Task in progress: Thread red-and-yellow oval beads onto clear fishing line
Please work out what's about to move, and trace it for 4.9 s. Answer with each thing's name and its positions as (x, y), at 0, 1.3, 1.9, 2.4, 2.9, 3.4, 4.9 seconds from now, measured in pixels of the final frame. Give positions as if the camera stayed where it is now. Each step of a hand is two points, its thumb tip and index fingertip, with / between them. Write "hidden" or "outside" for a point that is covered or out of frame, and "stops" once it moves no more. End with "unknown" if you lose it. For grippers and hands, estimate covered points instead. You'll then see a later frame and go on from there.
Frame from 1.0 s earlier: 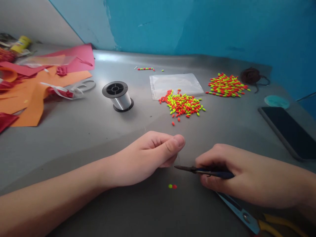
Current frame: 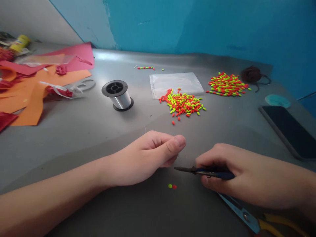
dark-handled pliers: (200, 171) (200, 171) (200, 171) (200, 168) (198, 156) stops
clear fishing line with beads: (174, 186) (175, 186) (174, 186) (174, 183) (172, 167) (169, 173) (169, 170)
yellow oval bead: hidden hidden hidden (177, 148) (180, 134) (177, 136) (176, 135)
red oval bead: hidden hidden hidden (165, 137) (165, 134) (165, 131) hidden
left hand: (185, 139)/(162, 163) (190, 145)/(163, 166) (190, 149)/(163, 167) (171, 122)/(165, 149) (175, 136)/(171, 140) (180, 135)/(173, 143) (184, 134)/(174, 142)
right hand: (201, 185)/(209, 189) (200, 186)/(206, 188) (200, 186)/(206, 188) (197, 177)/(212, 191) (195, 168)/(199, 175) (197, 170)/(197, 176) (192, 168)/(201, 176)

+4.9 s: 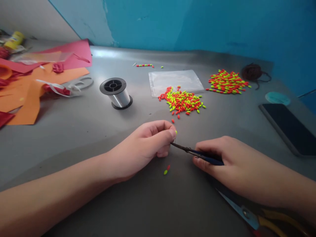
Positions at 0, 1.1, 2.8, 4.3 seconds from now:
dark-handled pliers: (196, 153) (208, 143) (205, 139) hidden
clear fishing line with beads: (168, 168) (169, 163) (172, 157) (172, 157)
yellow oval bead: (176, 132) (176, 133) (180, 138) hidden
left hand: (184, 132)/(173, 140) (183, 132)/(171, 141) (186, 136)/(170, 147) (185, 133)/(174, 147)
right hand: (192, 165)/(201, 174) (202, 155)/(203, 150) (196, 149)/(206, 160) unknown

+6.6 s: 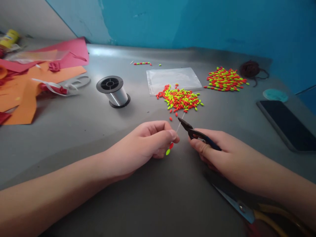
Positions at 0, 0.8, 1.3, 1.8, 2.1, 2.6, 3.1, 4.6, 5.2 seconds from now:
dark-handled pliers: hidden hidden (195, 134) (195, 143) (195, 143) (195, 143) (195, 143) (192, 160) (192, 160)
clear fishing line with beads: (171, 146) (172, 145) (169, 145) (171, 153) (170, 150) (171, 150) (171, 150) (165, 168) (164, 168)
yellow oval bead: hidden hidden (173, 139) (173, 149) (173, 147) (174, 147) (173, 146) (168, 166) (168, 167)
left hand: (179, 134)/(170, 145) (180, 134)/(168, 144) (174, 125)/(174, 142) (157, 151)/(169, 130) (165, 142)/(168, 125) (165, 126)/(170, 124) (163, 132)/(170, 123) (174, 124)/(175, 137) (177, 125)/(177, 140)

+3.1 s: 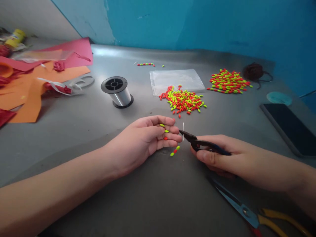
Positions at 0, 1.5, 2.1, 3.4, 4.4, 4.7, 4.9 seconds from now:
dark-handled pliers: (200, 144) (197, 161) (197, 162) (198, 162) (197, 152) stops
clear fishing line with beads: (175, 151) (169, 169) (168, 169) (170, 169) (168, 161) stops
yellow oval bead: (178, 147) (172, 167) (172, 168) (173, 167) (171, 158) stops
red oval bead: (165, 138) hidden hidden (176, 142) (178, 133) stops
left hand: (167, 133)/(174, 124) (179, 125)/(180, 138) (183, 127)/(182, 142) (174, 124)/(176, 135) (171, 134)/(174, 133) (169, 136)/(170, 136) (170, 135)/(173, 134)
right hand: (191, 151)/(184, 155) (192, 169)/(195, 177) (192, 170)/(193, 177) (192, 168)/(194, 176) (190, 162)/(193, 167) (190, 163)/(195, 169) (188, 159)/(193, 168)

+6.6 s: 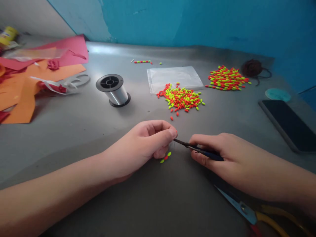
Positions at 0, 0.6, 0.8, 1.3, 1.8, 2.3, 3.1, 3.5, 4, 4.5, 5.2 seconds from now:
dark-handled pliers: (197, 149) (205, 138) (202, 140) (201, 141) (202, 137) (198, 143) (197, 139) (197, 138) (197, 138) (197, 133) (200, 124)
clear fishing line with beads: (166, 157) (164, 156) (165, 157) (164, 158) (168, 156) (168, 156) (169, 155) (171, 154) (171, 154) (174, 150) (179, 136)
yellow oval bead: (169, 154) (167, 153) (168, 154) (168, 156) (171, 153) (171, 152) (172, 149) (173, 148) (173, 147) (175, 143) (181, 131)
left hand: (181, 130)/(175, 141) (176, 130)/(168, 141) (181, 131)/(173, 142) (183, 140)/(173, 145) (182, 134)/(173, 145) (182, 138)/(173, 145) (181, 136)/(175, 145) (182, 134)/(175, 143) (182, 131)/(173, 145) (183, 135)/(171, 147) (184, 137)/(171, 148)
right hand: (187, 156)/(191, 164) (198, 149)/(196, 144) (196, 151)/(194, 149) (198, 158)/(202, 163) (196, 151)/(194, 149) (193, 155)/(190, 155) (189, 149)/(191, 158) (192, 147)/(196, 158) (190, 149)/(190, 155) (189, 144)/(183, 144) (192, 137)/(207, 147)

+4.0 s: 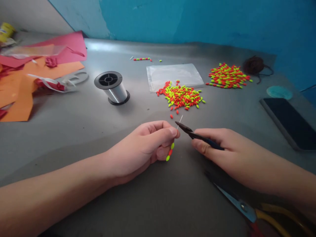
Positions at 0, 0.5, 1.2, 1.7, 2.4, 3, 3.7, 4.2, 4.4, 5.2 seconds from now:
dark-handled pliers: (197, 136) (197, 132) (199, 122) (200, 121) (202, 118) (199, 122) (200, 120) (201, 118) (201, 118) (200, 121)
clear fishing line with beads: (170, 152) (173, 148) (178, 134) (179, 133) (183, 129) (180, 137) stops
yellow oval bead: (172, 145) (175, 141) (180, 129) (182, 127) (185, 122) (181, 132) (183, 126) (184, 124) (184, 124) (183, 128)
red oval bead: hidden hidden (183, 123) (184, 121) (187, 117) (183, 125) (185, 120) (187, 118) (187, 118) (185, 122)
left hand: (181, 129)/(172, 143) (182, 133)/(170, 145) (183, 135)/(170, 146) (189, 139)/(172, 147) (189, 146)/(173, 153) (187, 136)/(177, 143) (187, 139)/(175, 146) (187, 144)/(174, 147) (187, 146)/(175, 147) (185, 134)/(182, 141)
right hand: (190, 147)/(190, 154) (189, 143)/(182, 143) (192, 136)/(207, 146) (189, 134)/(208, 141) (193, 131)/(209, 140) (191, 137)/(209, 145) (193, 131)/(206, 141) (194, 128)/(205, 141) (195, 127)/(206, 141) (192, 133)/(208, 142)

